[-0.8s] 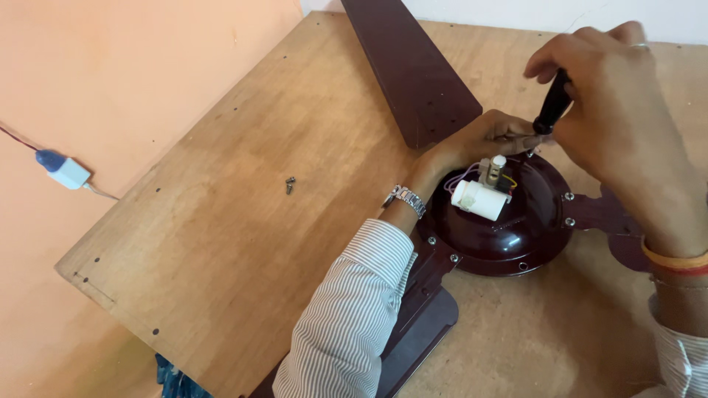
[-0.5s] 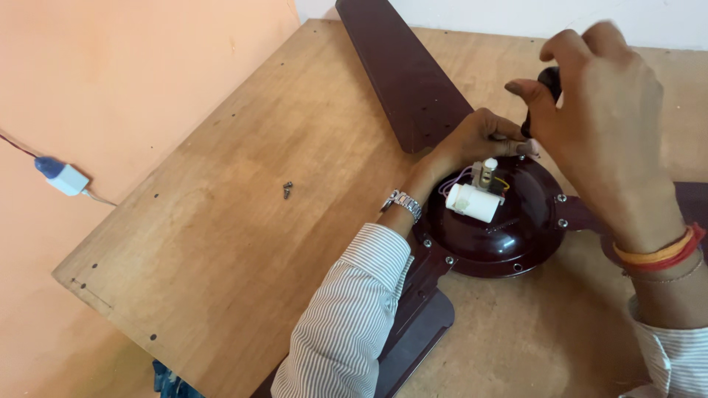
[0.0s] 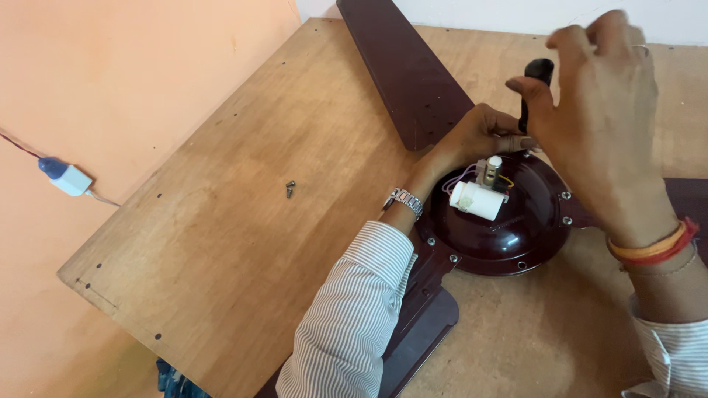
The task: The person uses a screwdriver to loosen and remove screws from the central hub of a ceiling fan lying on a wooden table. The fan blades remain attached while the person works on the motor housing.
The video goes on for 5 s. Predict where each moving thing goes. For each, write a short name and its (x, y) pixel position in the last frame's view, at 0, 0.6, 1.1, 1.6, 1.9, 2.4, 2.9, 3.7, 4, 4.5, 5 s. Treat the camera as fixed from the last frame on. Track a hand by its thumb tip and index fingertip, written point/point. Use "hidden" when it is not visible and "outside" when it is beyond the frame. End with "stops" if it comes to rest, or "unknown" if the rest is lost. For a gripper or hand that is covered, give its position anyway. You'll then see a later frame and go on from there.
black-handled screwdriver: (530, 108) (535, 111) (539, 106) (548, 111) (546, 111) (544, 114) (545, 115) (535, 116) (540, 111) stops
right hand: (528, 83)/(555, 57) (545, 81)/(554, 62) (543, 69)/(559, 58) (556, 67)/(570, 66) (562, 69)/(557, 50) (529, 84)/(563, 49) (535, 79)/(573, 73) (547, 103)/(538, 79) (548, 85)/(568, 79) (543, 90)/(563, 81) (544, 88)/(553, 74)

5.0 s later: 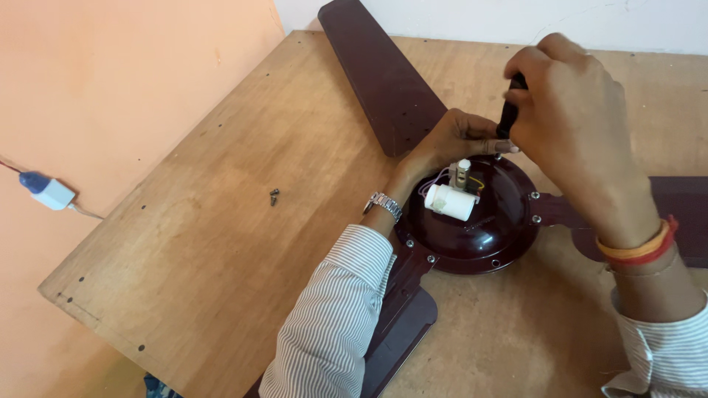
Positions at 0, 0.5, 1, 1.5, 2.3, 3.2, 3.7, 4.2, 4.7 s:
right hand: (509, 95)/(516, 82) (511, 95)/(512, 78) (517, 102)/(500, 80) (505, 103)/(498, 83) (485, 87)/(513, 73) (504, 95)/(502, 43) (501, 101)/(517, 31) (500, 85)/(544, 38) (496, 98)/(523, 66)

